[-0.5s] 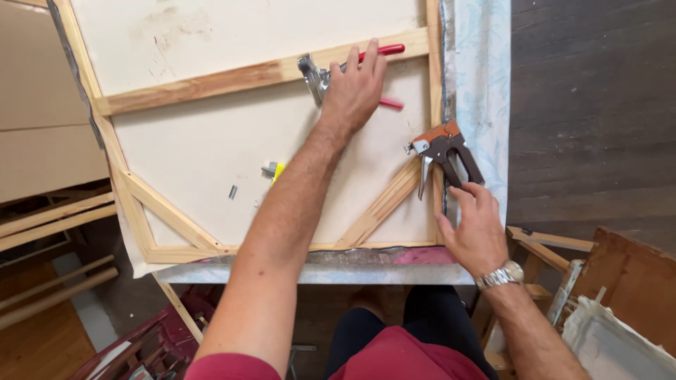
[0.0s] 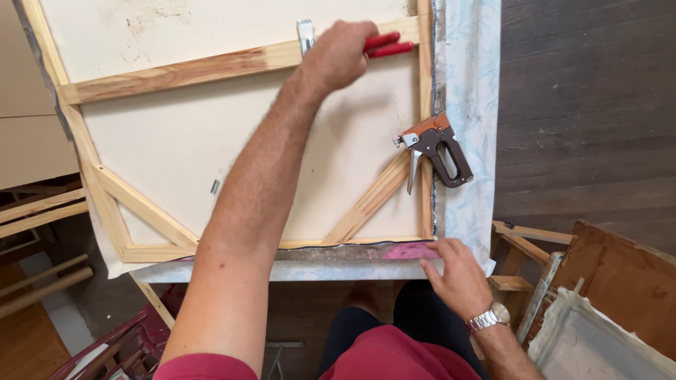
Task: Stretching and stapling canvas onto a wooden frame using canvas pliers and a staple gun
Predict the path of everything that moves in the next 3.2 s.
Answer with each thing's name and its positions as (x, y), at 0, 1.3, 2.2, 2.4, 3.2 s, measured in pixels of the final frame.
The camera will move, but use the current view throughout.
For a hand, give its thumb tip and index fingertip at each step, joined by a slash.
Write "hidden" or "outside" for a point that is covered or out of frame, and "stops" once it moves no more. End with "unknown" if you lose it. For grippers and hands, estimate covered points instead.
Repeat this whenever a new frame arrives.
red-handled canvas pliers: (343, 44) (219, 212) hidden hidden hidden
left hand: (354, 52)/(373, 55) (249, 379)/(281, 344) outside outside (68, 378)/(75, 368)
right hand: (422, 262)/(428, 246) (303, 350)/(306, 317) outside outside outside

